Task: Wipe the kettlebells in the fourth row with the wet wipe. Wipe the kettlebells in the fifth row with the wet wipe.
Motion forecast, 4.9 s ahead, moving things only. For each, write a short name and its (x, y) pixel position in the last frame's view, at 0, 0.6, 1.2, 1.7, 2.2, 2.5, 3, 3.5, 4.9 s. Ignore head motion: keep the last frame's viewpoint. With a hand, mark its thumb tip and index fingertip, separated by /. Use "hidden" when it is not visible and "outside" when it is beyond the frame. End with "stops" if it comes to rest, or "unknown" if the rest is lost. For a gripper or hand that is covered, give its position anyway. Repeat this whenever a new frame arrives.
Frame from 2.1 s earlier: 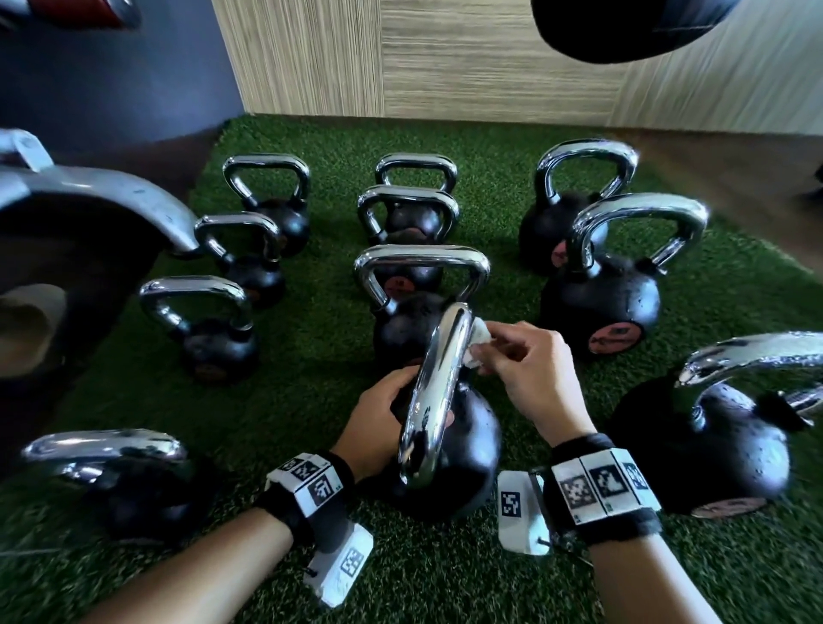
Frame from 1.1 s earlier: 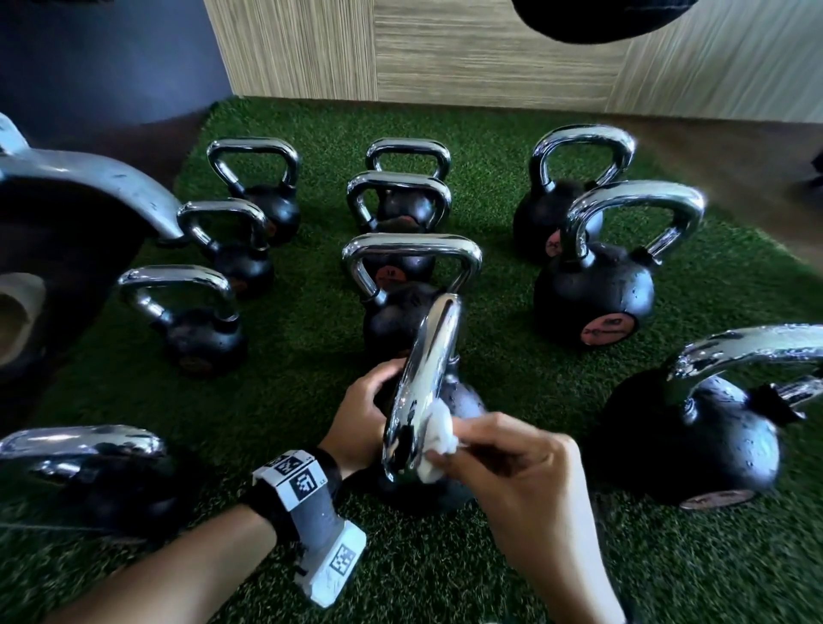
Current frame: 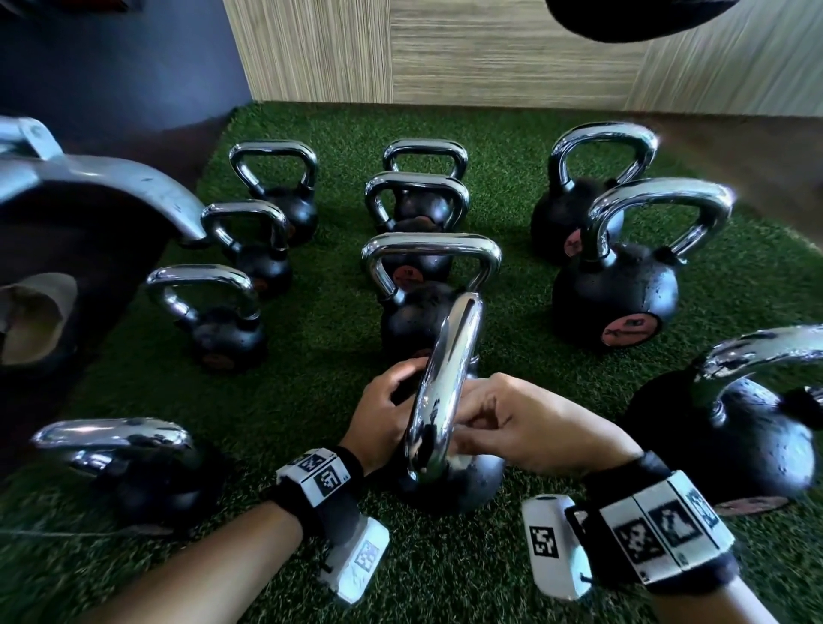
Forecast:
white wet wipe: (466, 426) (472, 380) (484, 327) (482, 336) (496, 339) (494, 311) (543, 352) (553, 382) outside
black kettlebell with chrome handle: (444, 419) (444, 419) (444, 419) (444, 419) (444, 419) (450, 417) (442, 429) (441, 438) (469, 422)
left hand: (440, 381)/(440, 379) (431, 378)/(445, 367) (441, 375)/(445, 365) (438, 373)/(442, 356) (375, 368)/(394, 336) (465, 462)/(437, 339) (393, 427)/(450, 322) (376, 411)/(397, 342) (798, 408)/(658, 387)
right hand: (445, 443)/(433, 445) (452, 410)/(447, 386) (471, 345)/(490, 336) (470, 337)/(483, 343) (482, 348)/(495, 340) (476, 334)/(455, 292) (503, 370)/(514, 332) (501, 395)/(522, 360) outside

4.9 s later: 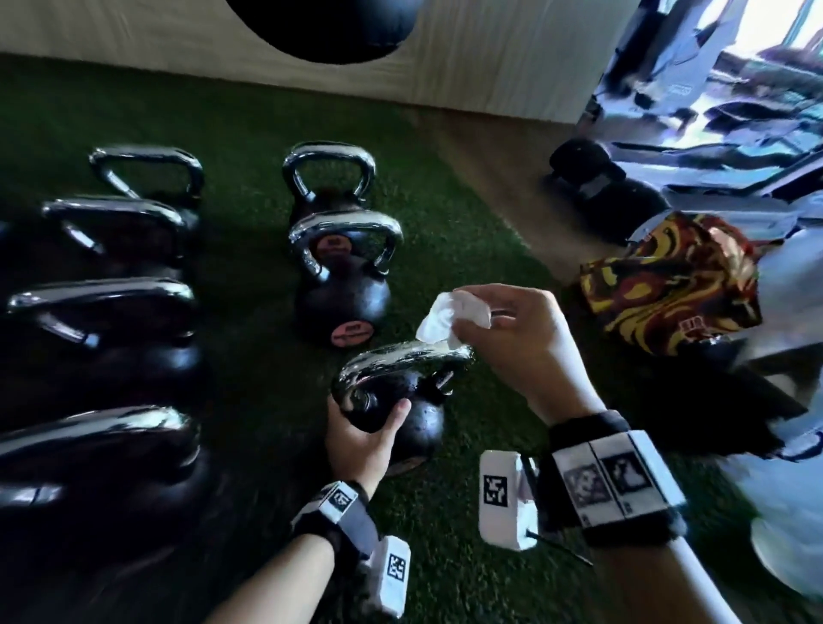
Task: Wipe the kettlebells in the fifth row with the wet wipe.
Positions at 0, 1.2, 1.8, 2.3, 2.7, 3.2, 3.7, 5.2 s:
white wet wipe: (453, 318) (451, 341) (466, 347) (478, 363) (420, 298) (420, 324) (419, 344) (330, 394)
left hand: (406, 395)/(348, 387) (399, 403)/(339, 392) (400, 403)/(347, 392) (338, 431)/(348, 392) (380, 289)/(395, 277) (405, 325)/(420, 312) (421, 355)/(429, 340) (361, 408)/(347, 411)
right hand: (451, 324)/(450, 297) (447, 335)/(439, 337) (468, 335)/(467, 334) (478, 362)/(480, 356) (444, 311)/(443, 290) (422, 319)/(434, 300) (420, 388)/(433, 376) (420, 394)/(437, 372)

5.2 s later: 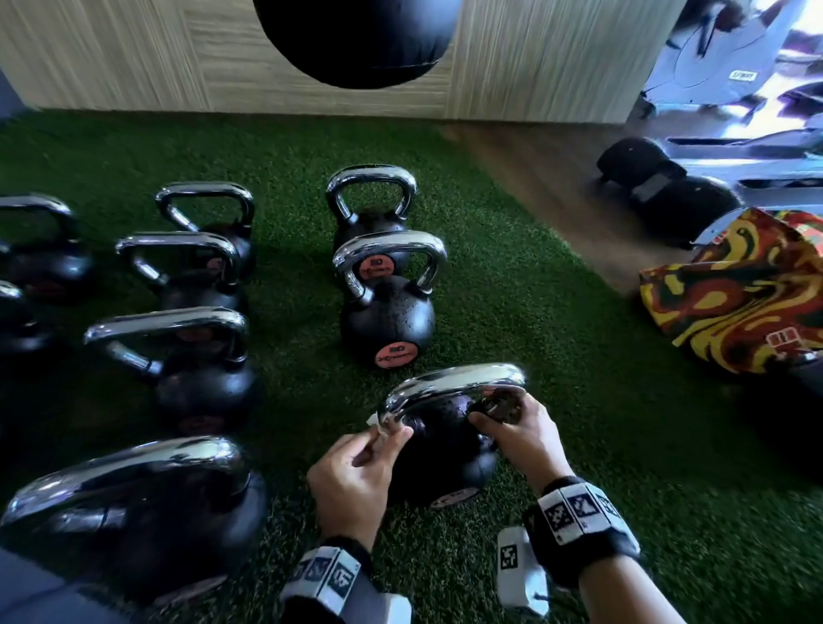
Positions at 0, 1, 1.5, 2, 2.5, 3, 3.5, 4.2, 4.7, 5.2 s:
white wet wipe: (377, 422) (422, 354) (434, 363) (439, 409) (433, 464) (428, 473) (415, 393) (448, 352) (492, 367) (457, 386)
black kettlebell with chrome handle: (444, 435) (433, 422) (435, 424) stops
left hand: (408, 437)/(394, 441) (423, 354)/(422, 349) (434, 358)/(437, 352) (447, 415)/(439, 412) (437, 472)/(441, 465) (438, 478)/(436, 484) (407, 393)/(413, 387) (397, 371)/(413, 360) (468, 464)/(426, 396) (440, 490)/(455, 388)
right hand: (470, 421)/(487, 397) (423, 435)/(452, 396) (428, 436)/(445, 392) (438, 439)/(446, 386) (430, 434)/(448, 390) (419, 428)/(445, 389) (462, 357)/(454, 334) (447, 365)/(453, 342) (489, 365)/(494, 353) (452, 390)/(455, 387)

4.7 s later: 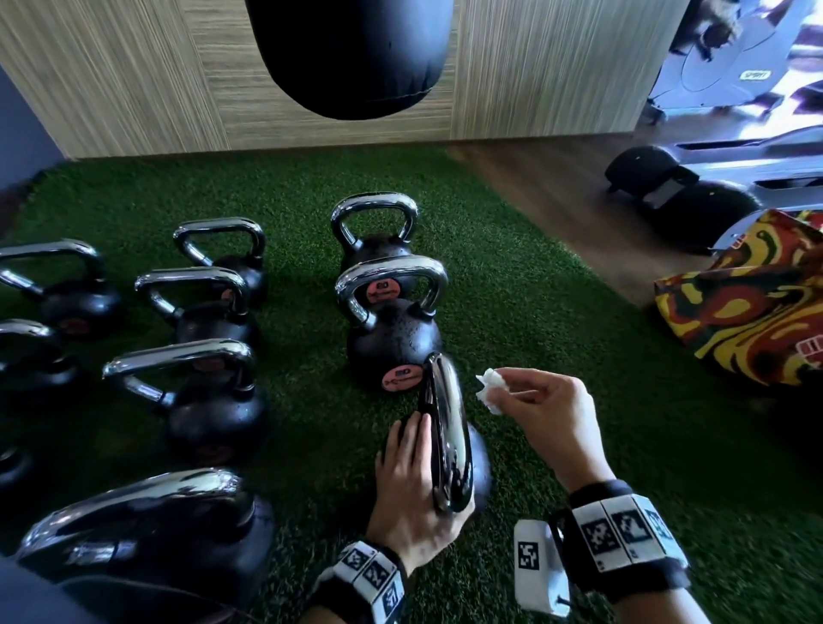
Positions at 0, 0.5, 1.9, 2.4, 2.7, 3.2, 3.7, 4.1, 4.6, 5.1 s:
white wet wipe: (491, 390) (460, 410) (463, 381) (441, 415) (443, 417) (446, 413) (449, 408) (459, 385) (472, 372) (471, 372)
black kettlebell with chrome handle: (445, 448) (437, 451) (443, 435) (437, 430) stops
left hand: (473, 490)/(429, 420) (443, 519)/(451, 414) (450, 489)/(438, 382) (446, 465)/(443, 394) (446, 473)/(450, 403) (441, 488)/(446, 394) (438, 490)/(445, 394) (441, 492)/(446, 388) (433, 501)/(437, 390) (433, 507)/(429, 393)
right hand: (488, 388)/(492, 375) (456, 413)/(458, 410) (459, 392)/(464, 375) (434, 425)/(449, 411) (439, 419)/(438, 397) (429, 433)/(422, 430) (446, 425)/(432, 401) (435, 406)/(443, 387) (458, 381)/(468, 379) (451, 393)/(457, 402)

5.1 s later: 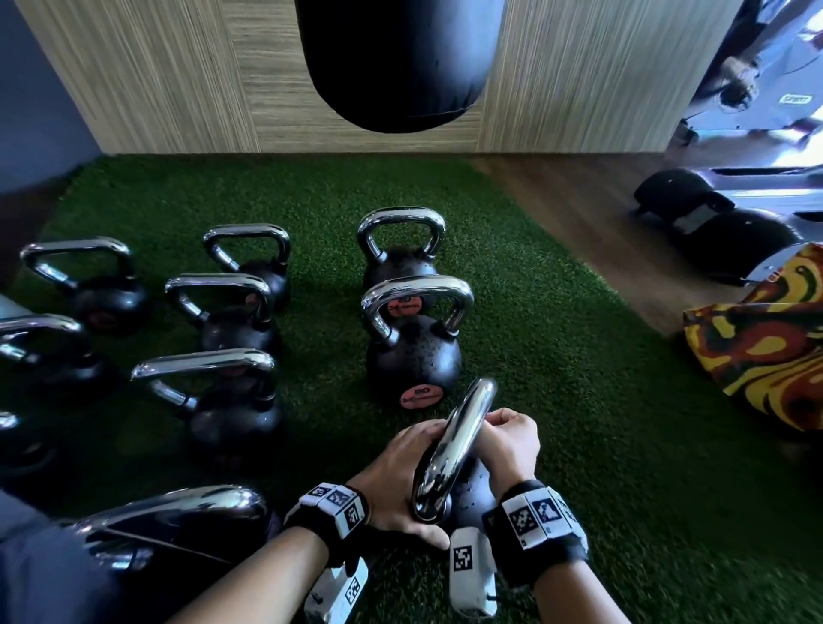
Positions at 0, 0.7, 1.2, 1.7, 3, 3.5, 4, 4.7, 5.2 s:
white wet wipe: (497, 401) (496, 402) (520, 428) (527, 394) (455, 266) (428, 274) (478, 290) (482, 309) (417, 246)
black kettlebell with chrome handle: (453, 470) (451, 485) (462, 497) (459, 498) hidden hidden hidden hidden hidden
left hand: (450, 538)/(451, 419) (461, 523)/(467, 414) (421, 500)/(466, 419) (374, 388)/(407, 366) (421, 347)/(398, 344) (422, 344)/(403, 338) (423, 341)/(404, 336) (379, 372)/(394, 338) (403, 232)/(421, 237)
right hand: (473, 420)/(479, 429) (474, 421)/(458, 390) (511, 440)/(497, 421) (528, 405)/(500, 374) (454, 272)/(451, 257) (426, 277)/(420, 270) (474, 295)/(471, 287) (480, 315)/(478, 303) (414, 250)/(435, 227)

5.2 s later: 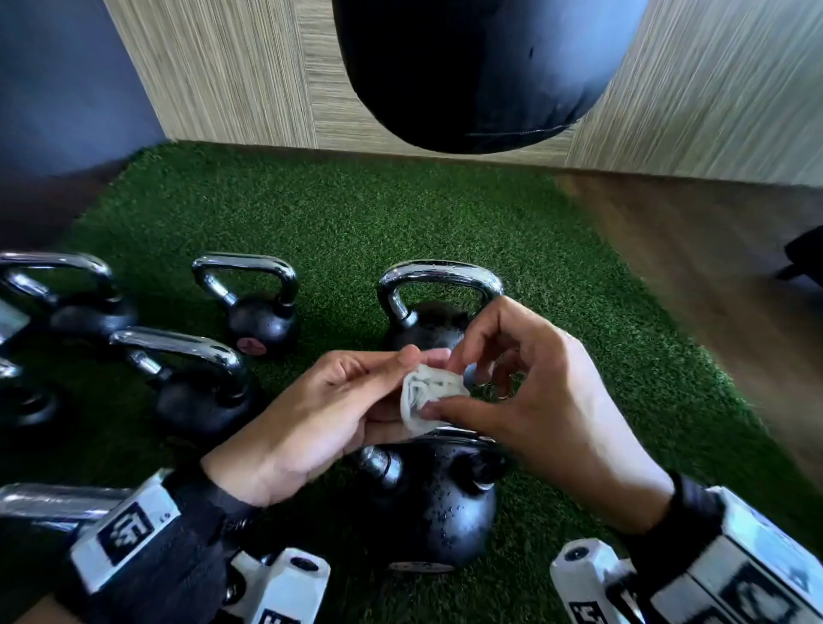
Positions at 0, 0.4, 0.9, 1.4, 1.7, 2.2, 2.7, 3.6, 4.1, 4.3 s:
white wet wipe: (431, 396) (403, 393) (383, 417) (345, 425) (349, 475) (354, 480) (393, 383) (396, 406) (399, 416) (401, 464)
black kettlebell with chrome handle: (427, 495) (427, 495) (427, 495) (427, 495) (427, 495) (428, 485) (418, 459) stops
left hand: (409, 363)/(448, 361) (411, 404)/(416, 363) (384, 424)/(388, 390) (334, 424)/(347, 404) (341, 462)/(357, 456) (371, 463)/(365, 469) (404, 385)/(393, 398) (401, 395)/(419, 388) (397, 411)/(402, 394) (399, 466)/(398, 453)
right hand: (419, 415)/(468, 374) (517, 425)/(514, 374) (461, 491)/(469, 450) (460, 494)/(470, 452) (459, 497)/(469, 454) (463, 508)/(476, 463) (459, 490)/(434, 482) (425, 478)/(436, 415) stops

